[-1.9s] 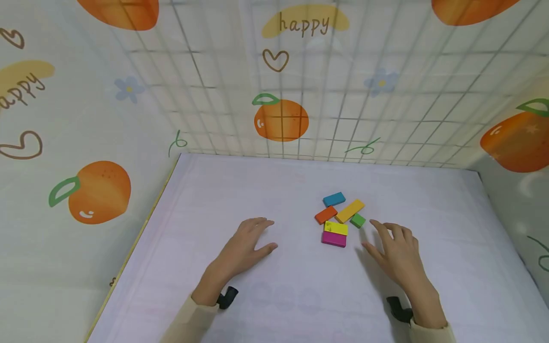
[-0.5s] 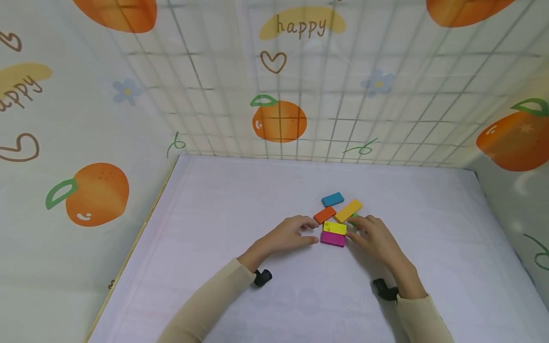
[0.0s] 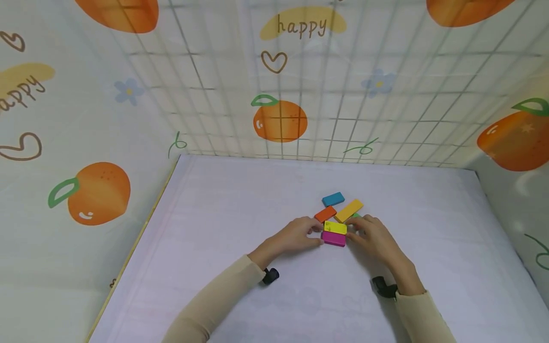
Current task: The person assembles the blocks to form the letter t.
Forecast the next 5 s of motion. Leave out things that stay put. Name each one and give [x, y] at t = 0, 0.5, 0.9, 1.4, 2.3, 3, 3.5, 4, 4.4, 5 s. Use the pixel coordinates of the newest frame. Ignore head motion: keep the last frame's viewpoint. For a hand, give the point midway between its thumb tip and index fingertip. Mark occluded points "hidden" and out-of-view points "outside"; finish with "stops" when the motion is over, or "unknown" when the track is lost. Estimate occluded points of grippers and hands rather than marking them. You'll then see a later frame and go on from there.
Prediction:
magenta block: [334, 239] [334, 238] [334, 239] [334, 240] [306, 231] [281, 220] [272, 219] stops
bright yellow block: [335, 228] [337, 227] [339, 227] [340, 228] [335, 224] [323, 222] [310, 219] [303, 220] [299, 220] [293, 221]
left hand: [322, 236] [323, 237] [325, 239] [325, 240] [298, 232] [273, 222] [265, 220] stops
right hand: [344, 231] [345, 229] [345, 231] [345, 231] [341, 228] [330, 225] [316, 223] [308, 223] [304, 222] [298, 223]

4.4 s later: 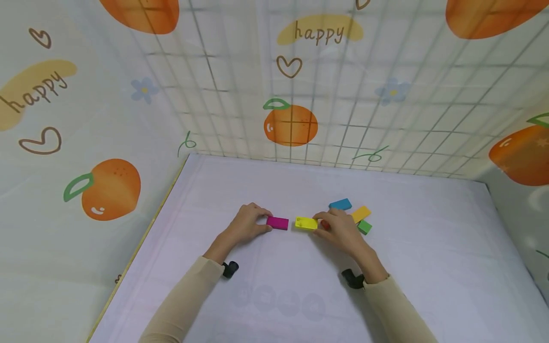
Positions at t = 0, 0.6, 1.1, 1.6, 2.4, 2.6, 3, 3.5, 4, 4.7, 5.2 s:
right hand: [311, 227] [305, 228] [304, 228] [303, 228] [304, 227] [307, 224] [320, 217] [332, 215] [334, 220] [332, 225] [329, 221]

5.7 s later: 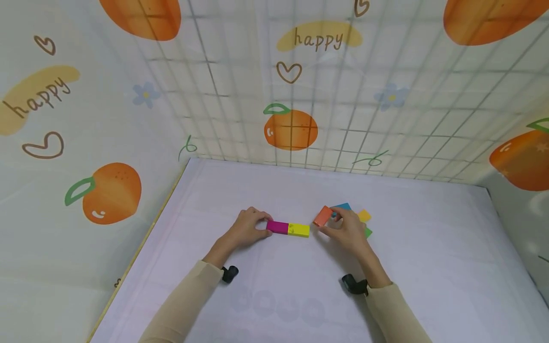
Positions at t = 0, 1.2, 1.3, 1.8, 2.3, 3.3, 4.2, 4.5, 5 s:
red-orange block: [323, 216] [295, 209] [294, 210] [292, 211] stops
right hand: [321, 218] [294, 211] [293, 211] [290, 212] stops

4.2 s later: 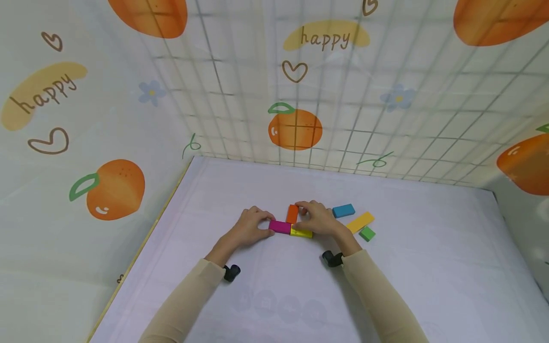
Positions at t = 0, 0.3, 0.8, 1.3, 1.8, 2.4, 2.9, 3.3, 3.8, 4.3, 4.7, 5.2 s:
right hand: [292, 215] [292, 215] [291, 215] [291, 215] [298, 211] [322, 214] [346, 216] [362, 217] [364, 220] [361, 223] stops

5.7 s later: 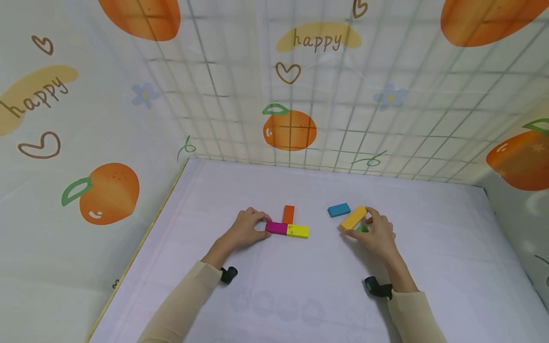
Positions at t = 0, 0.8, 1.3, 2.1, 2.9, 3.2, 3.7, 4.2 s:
long amber block: [354, 218] [343, 220] [333, 224] [313, 231] [296, 237] [290, 240] [286, 245] [285, 247]
right hand: [354, 219] [342, 222] [332, 225] [312, 232] [294, 238] [289, 241] [285, 244] [284, 247]

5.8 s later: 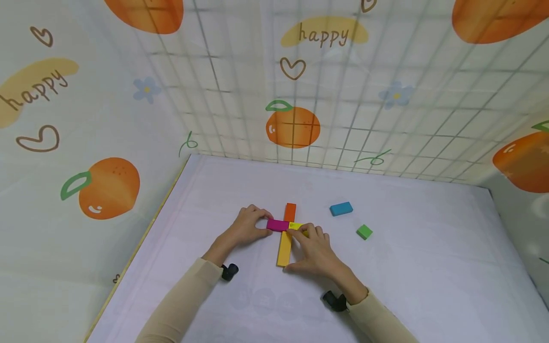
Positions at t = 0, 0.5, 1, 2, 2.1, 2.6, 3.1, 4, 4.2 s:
right hand: [284, 250] [284, 250] [292, 238] [325, 233] [329, 233] [343, 232] [357, 228] [363, 232] [363, 233]

